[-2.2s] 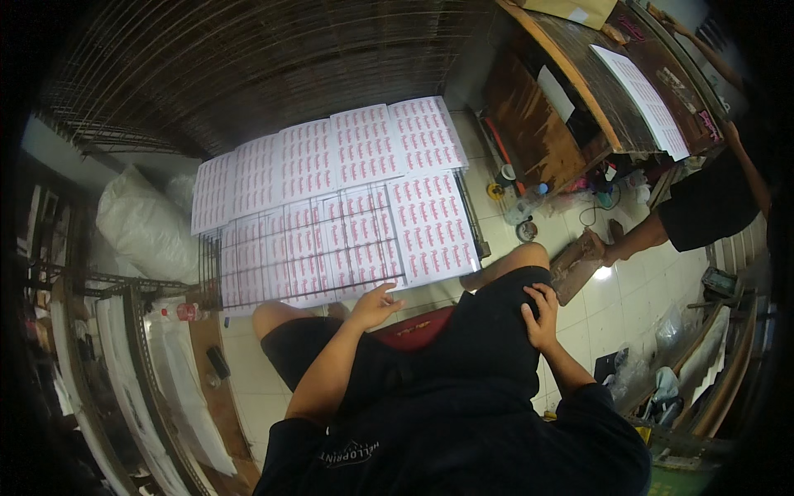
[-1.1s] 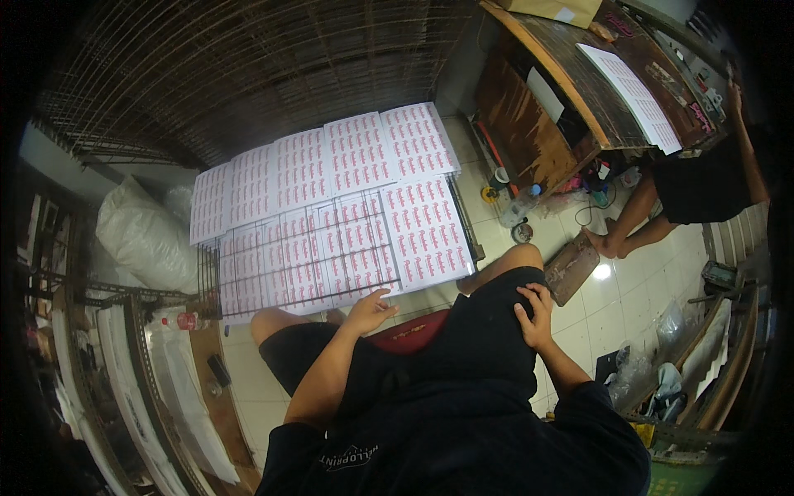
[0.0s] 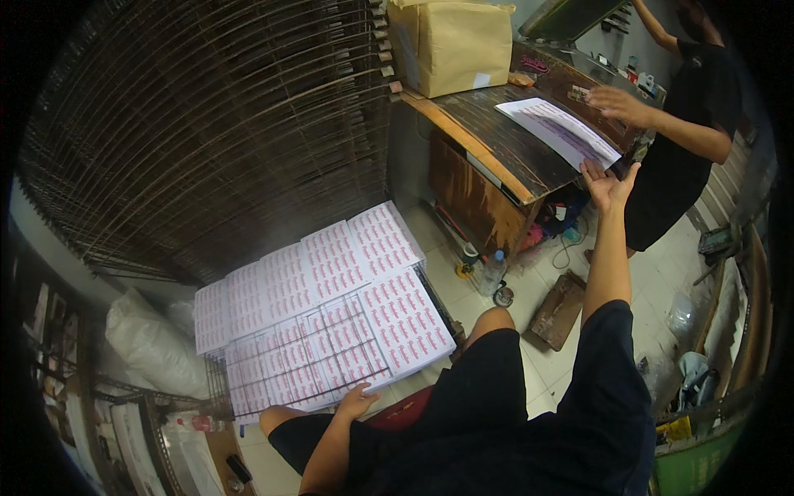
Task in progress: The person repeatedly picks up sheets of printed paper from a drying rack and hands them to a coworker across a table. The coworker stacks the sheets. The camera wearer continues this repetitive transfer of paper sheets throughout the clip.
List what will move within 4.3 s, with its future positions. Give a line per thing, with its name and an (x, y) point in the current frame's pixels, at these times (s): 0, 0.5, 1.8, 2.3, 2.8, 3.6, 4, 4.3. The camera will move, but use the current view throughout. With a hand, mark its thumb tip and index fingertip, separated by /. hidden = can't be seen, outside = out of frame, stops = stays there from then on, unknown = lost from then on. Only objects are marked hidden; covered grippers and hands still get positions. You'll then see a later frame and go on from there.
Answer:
white sheet with red print: (564, 129) (549, 165) (347, 344) stops
left hand: (381, 395)/(367, 384) (392, 392)/(380, 378) (355, 387)/(347, 382) (358, 384)/(350, 380) (360, 383)/(358, 385) (405, 402)/(393, 387) (411, 392)/(399, 378) (410, 394)/(400, 380)
right hand: (636, 161)/(605, 157) (575, 195)/(572, 184) (487, 337)/(493, 321) stops

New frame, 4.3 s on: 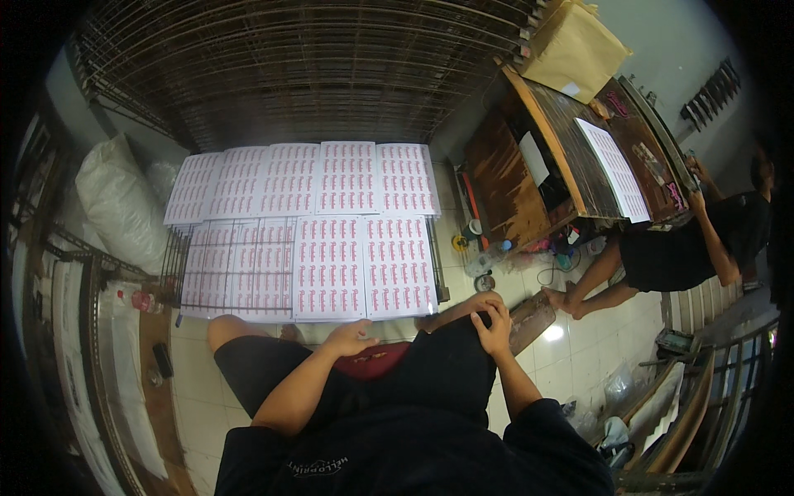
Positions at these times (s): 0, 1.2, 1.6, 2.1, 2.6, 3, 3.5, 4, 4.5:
white sheet with red print: hidden (665, 154) (613, 194) (544, 191) (343, 203) (254, 250) (262, 266) stops
left hand: (377, 342)/(369, 323) (364, 337)/(355, 319) (361, 338)/(351, 321) (429, 314)/(422, 285) (320, 281)/(303, 265) (241, 301)/(227, 297) (245, 305)/(235, 302) (245, 306)/(234, 303) (247, 306)/(232, 315)
right hand: (474, 315)/(482, 305) (661, 241)/(641, 238) (649, 234)/(633, 219) (562, 260)/(566, 245) (378, 307)/(381, 279) (486, 306)/(489, 298) stops

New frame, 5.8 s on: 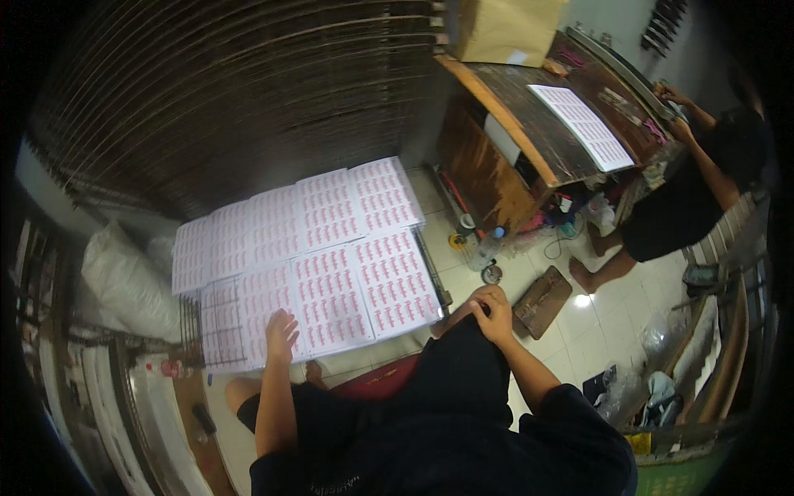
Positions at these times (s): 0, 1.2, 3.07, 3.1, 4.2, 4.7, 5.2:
white sheet with red print: hidden (622, 83) (197, 318) (198, 324) (224, 326) (223, 330) (217, 323)
left hand: (284, 316)/(284, 312) (347, 347)/(338, 336) (220, 362)/(212, 355) (217, 369)/(209, 363) (232, 365)/(228, 365) (228, 363)/(225, 369) (337, 371)/(329, 352)
right hand: (474, 305)/(479, 300) (660, 179)/(634, 178) (491, 311)/(501, 289) (495, 313)/(504, 291) (494, 304)/(500, 290) (486, 290)/(493, 273) (362, 77)/(367, 44)

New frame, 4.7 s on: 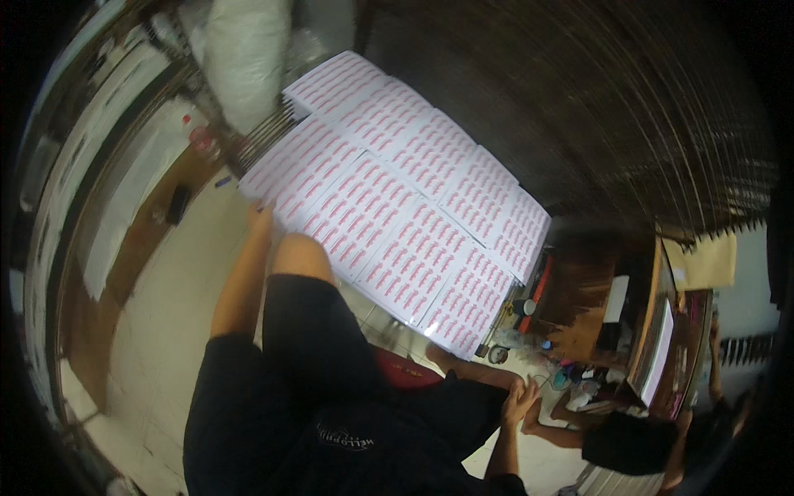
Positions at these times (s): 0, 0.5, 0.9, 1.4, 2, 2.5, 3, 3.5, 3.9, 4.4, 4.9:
hinged wire drying shelf: hidden (533, 70) (461, 165) (411, 199) (420, 205) stops
white sheet with red print: hidden hidden hidden hidden (704, 379) (704, 379) (650, 374) (567, 257) (533, 237) stops
left hand: (271, 199)/(259, 197) (376, 326)/(381, 302) (377, 298)/(373, 281) (364, 298)/(362, 282) (361, 297)/(363, 276) (361, 297)/(358, 275) (341, 310)/(341, 284) (308, 315)/(307, 291) (313, 313)/(309, 291) stops
right hand: (517, 381)/(529, 375) (645, 198)/(669, 188) (562, 287)/(570, 292) (430, 340)/(439, 333) (627, 414)/(626, 406) (651, 436)/(640, 414) (619, 431)/(625, 424) (547, 296)/(557, 293) (517, 269)/(528, 268) (515, 264)/(522, 265) (517, 268)/(518, 275)

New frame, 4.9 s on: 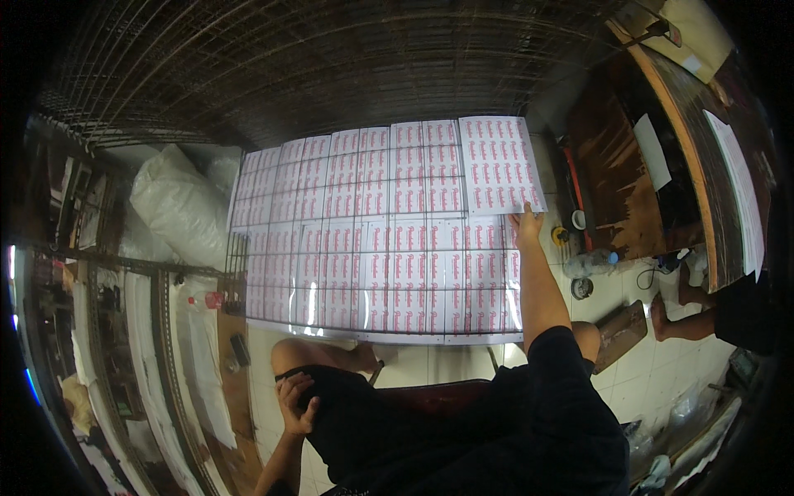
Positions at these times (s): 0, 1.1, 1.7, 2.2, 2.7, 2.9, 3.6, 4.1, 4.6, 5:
white sheet with red print: hidden hidden hidden hidden hidden hidden hidden (737, 226) (538, 290) (446, 215)
left hand: (320, 400)/(311, 383) (323, 395)/(315, 382) (324, 393)/(314, 380) (337, 393)/(321, 377) (428, 389)/(426, 364) (428, 388)/(423, 361) (428, 386)/(423, 360) (432, 394)/(429, 365) (483, 371)/(479, 340) (413, 290)/(408, 278)
right hand: (525, 201)/(535, 203) (510, 316)/(514, 303) (504, 314)/(508, 305) (503, 313)/(509, 303) (525, 314)/(530, 300) (580, 316)/(593, 298) unknown

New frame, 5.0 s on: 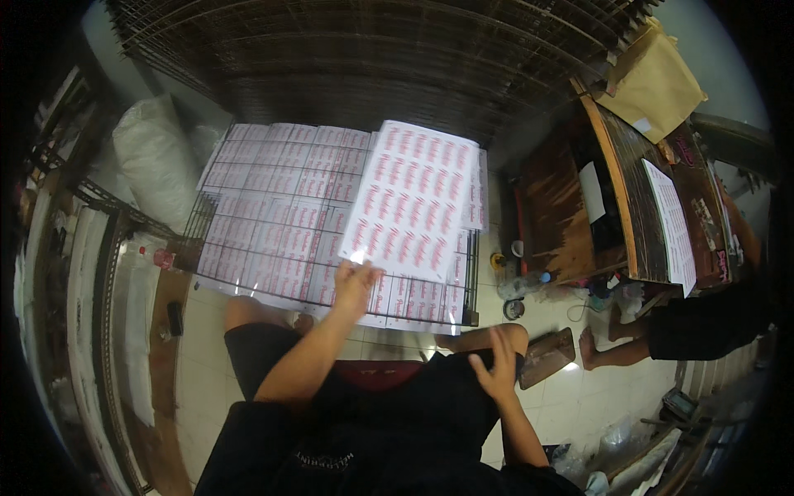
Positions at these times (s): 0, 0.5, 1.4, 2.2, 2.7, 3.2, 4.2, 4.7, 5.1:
white sheet with red print: (411, 200) (389, 169) stops
white sheet with red print: hidden hidden hidden hidden hidden hidden (722, 215) (668, 253) (624, 243)
left hand: (368, 263)/(365, 252) (367, 210)/(361, 204) (371, 214)/(359, 210) (370, 214)/(362, 208) (371, 214)/(364, 211) (368, 227)/(359, 230) (364, 338)/(359, 334) (384, 338)/(381, 330) (480, 342)/(483, 304)
right hand: (473, 356)/(493, 329) (513, 355)/(519, 346) (517, 355)/(520, 345) (516, 354)/(520, 344) (516, 354)/(520, 344) (515, 353)/(519, 344) (701, 326)/(693, 313) (685, 295)/(685, 284) (598, 313)/(617, 307)

